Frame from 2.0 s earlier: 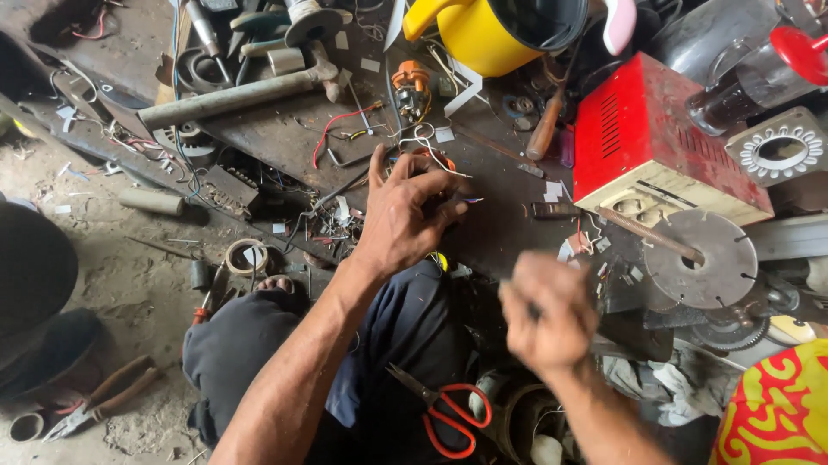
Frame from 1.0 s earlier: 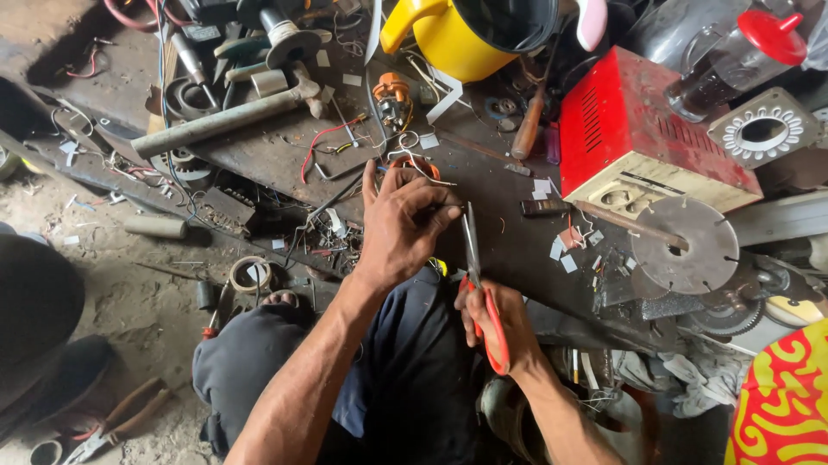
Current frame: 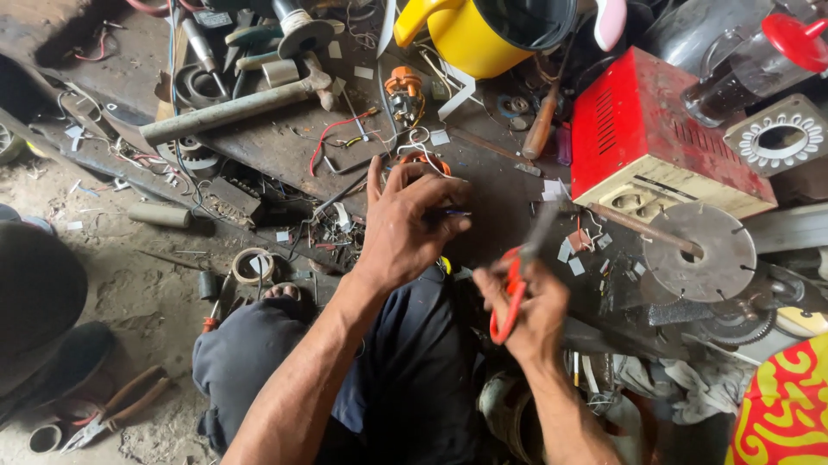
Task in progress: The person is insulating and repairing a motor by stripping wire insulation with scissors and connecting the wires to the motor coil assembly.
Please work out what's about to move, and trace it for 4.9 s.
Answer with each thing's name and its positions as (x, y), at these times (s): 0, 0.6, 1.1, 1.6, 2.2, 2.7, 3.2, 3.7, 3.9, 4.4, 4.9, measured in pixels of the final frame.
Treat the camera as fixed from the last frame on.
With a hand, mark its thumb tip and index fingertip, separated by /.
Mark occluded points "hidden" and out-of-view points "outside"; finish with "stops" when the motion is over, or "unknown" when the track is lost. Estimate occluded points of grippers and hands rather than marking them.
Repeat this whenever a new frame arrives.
red-handled scissors: (521, 267) (518, 195) (510, 257) (453, 297) (443, 269) (439, 269) (437, 270) (477, 345) (434, 420) (424, 445) (424, 445)
copper motor coil assembly: (423, 168) (412, 184) stops
short red wire: hidden hidden (436, 235) (425, 238) (424, 239) (426, 240) (425, 239) (377, 232) (254, 247) (339, 231) hidden
blue lead wire: (453, 213) (436, 220) (372, 230) (372, 230) (372, 230) (372, 230) (372, 230) (372, 230) (372, 230) (372, 230) (411, 235)
left hand: (471, 224)/(464, 197) (454, 231)/(437, 224) (436, 244)/(430, 245) (420, 248)/(416, 248) (421, 251)/(415, 256) (421, 253)/(417, 255) (422, 252)/(417, 254) (366, 248)/(377, 250) (246, 259)/(274, 253) (349, 226)/(337, 212) (394, 238)/(395, 233)
right hand: (476, 270)/(490, 272) (464, 213)/(488, 214) (486, 272)/(482, 272) (469, 310)/(433, 318) (455, 271)/(421, 294) (466, 272)/(419, 295) (467, 276)/(429, 305) (473, 382)/(456, 349) (461, 444)/(436, 410) (453, 272)/(451, 246) (441, 237)/(436, 232)

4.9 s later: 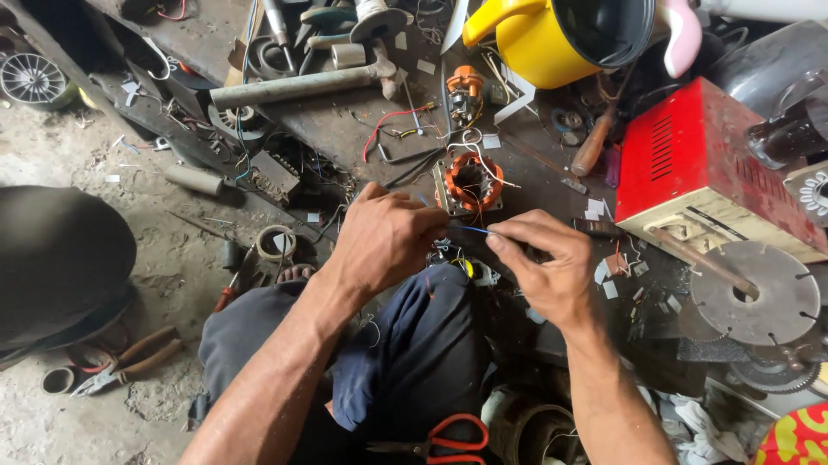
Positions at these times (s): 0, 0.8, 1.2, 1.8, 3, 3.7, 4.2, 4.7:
short red wire: hidden hidden (323, 130) (441, 239) hidden hidden hidden hidden
blue lead wire: (468, 229) (496, 174) (485, 168) stops
left hand: (441, 231)/(442, 226) (461, 159)/(469, 147) (349, 125)/(349, 115) (431, 220)/(440, 221) (397, 174)/(395, 151) (464, 272)/(447, 222) (423, 220)/(416, 168) (426, 227)/(428, 228)
right hand: (490, 237)/(486, 231) (526, 199)/(521, 203) (550, 178)/(547, 172) (547, 347)/(527, 341) (590, 224)/(599, 213) (508, 243)/(524, 219) (523, 238)/(535, 221) (522, 237)/(533, 224)

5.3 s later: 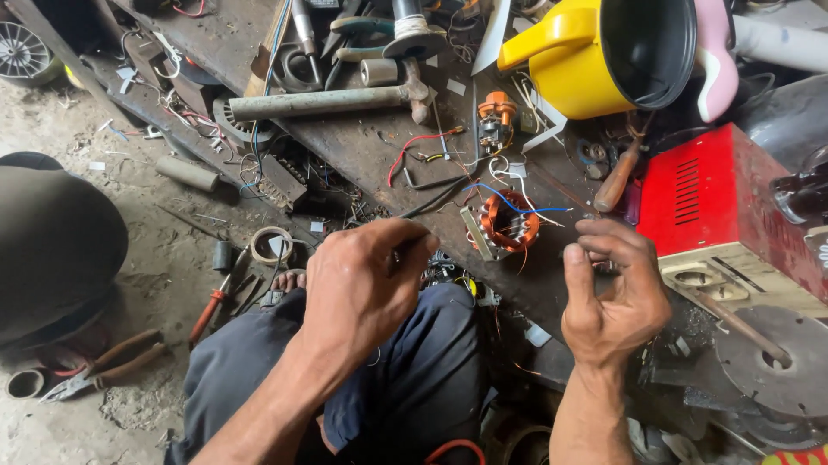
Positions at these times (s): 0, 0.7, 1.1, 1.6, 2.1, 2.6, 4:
left hand: (424, 253)/(431, 246) (416, 252)/(418, 248) (396, 235)/(395, 186) (453, 257)/(451, 256) (486, 251)/(477, 244) (485, 249)/(481, 258) (484, 250)/(486, 242)
right hand: (570, 239)/(581, 239) (527, 276)/(531, 250) (535, 322)/(545, 287) (497, 250)/(504, 227) (553, 251)/(551, 245) (548, 263)/(545, 260) (517, 239)/(508, 224)

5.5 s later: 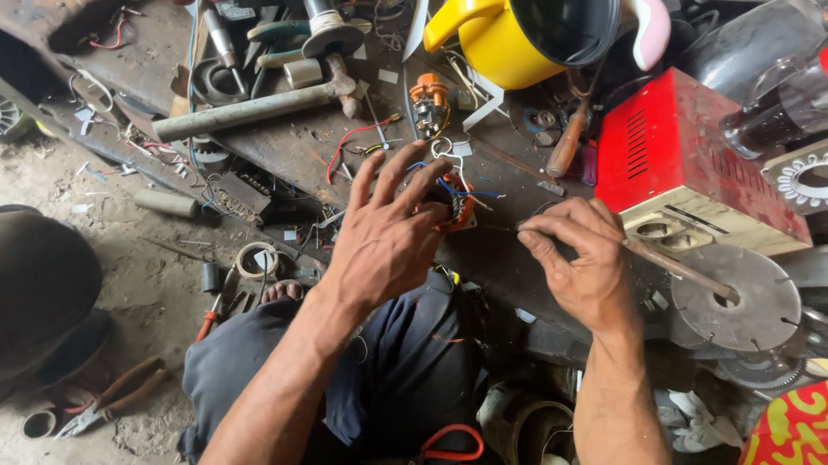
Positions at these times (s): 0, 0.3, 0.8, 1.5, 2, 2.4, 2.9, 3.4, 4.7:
small metal blade: (545, 183) (545, 183) (521, 162) (585, 112) (513, 282) (485, 269) (487, 269) (497, 273) (483, 270)
left hand: (432, 238)/(438, 222) (360, 204)/(403, 170) (362, 156)/(357, 130) (456, 221)/(457, 221) (472, 235)/(475, 228) (473, 232)/(474, 232) stops
right hand: (519, 236)/(525, 230) (537, 256)/(547, 235) (526, 171)/(522, 157) (581, 150)/(586, 133) (513, 292)/(508, 274) (484, 257)/(482, 234) (491, 250)/(483, 234) (504, 250)/(492, 232) (489, 251)/(483, 235)

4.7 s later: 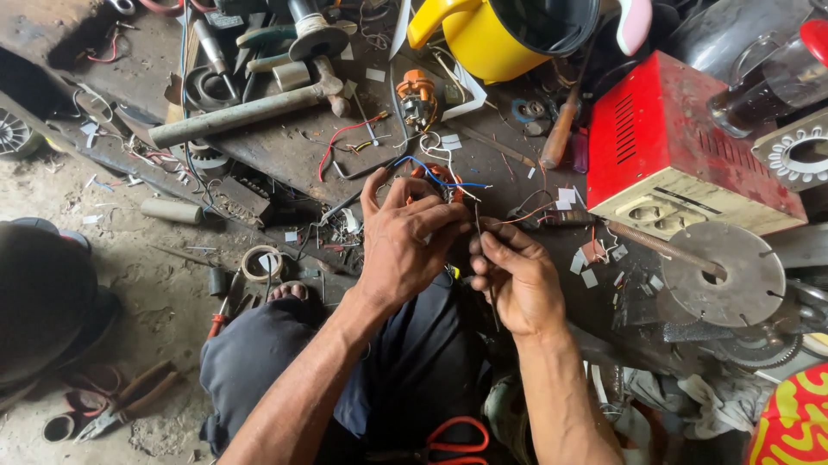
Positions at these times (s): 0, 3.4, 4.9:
red-handled scissors: (435, 448) (470, 423) (354, 443)
short red wire: hidden (282, 176) (325, 411)
left hand: (470, 222)/(467, 220) (298, 215)/(303, 204) (322, 428)/(329, 413)
right hand: (490, 240)/(484, 225) (465, 434)/(466, 420) (351, 441)/(367, 391)

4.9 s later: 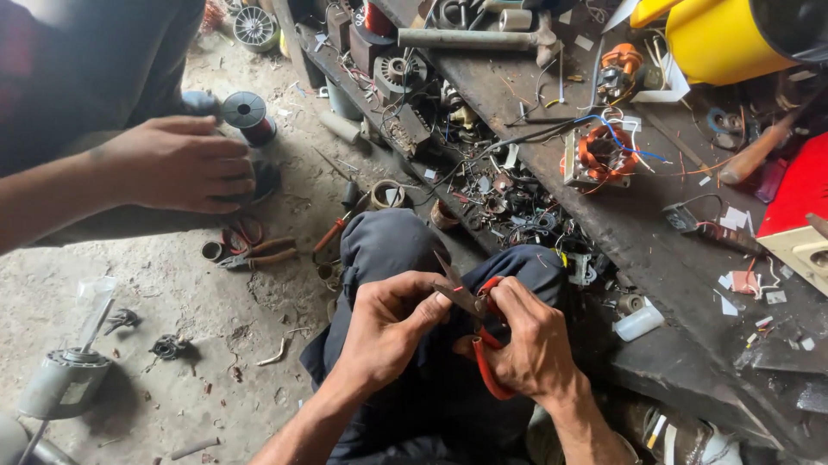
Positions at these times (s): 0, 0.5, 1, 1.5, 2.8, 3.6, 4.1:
red-handled scissors: (479, 320) (482, 322) (477, 324) (476, 339) (510, 425) (510, 425) hidden
short red wire: (455, 291) (461, 300) (465, 298) (467, 287) (520, 370) (523, 348) hidden
left hand: (447, 302)/(457, 295) (448, 316)/(462, 306) (452, 303)/(466, 312) (458, 292)/(464, 305) (508, 373)/(507, 383) (508, 361)/(516, 355) (489, 322)/(503, 305)
right hand: (450, 338)/(484, 303) (447, 344)/(490, 314) (439, 347)/(481, 321) (474, 342)/(450, 364) (516, 404)/(526, 366) (526, 352)/(534, 357) unknown

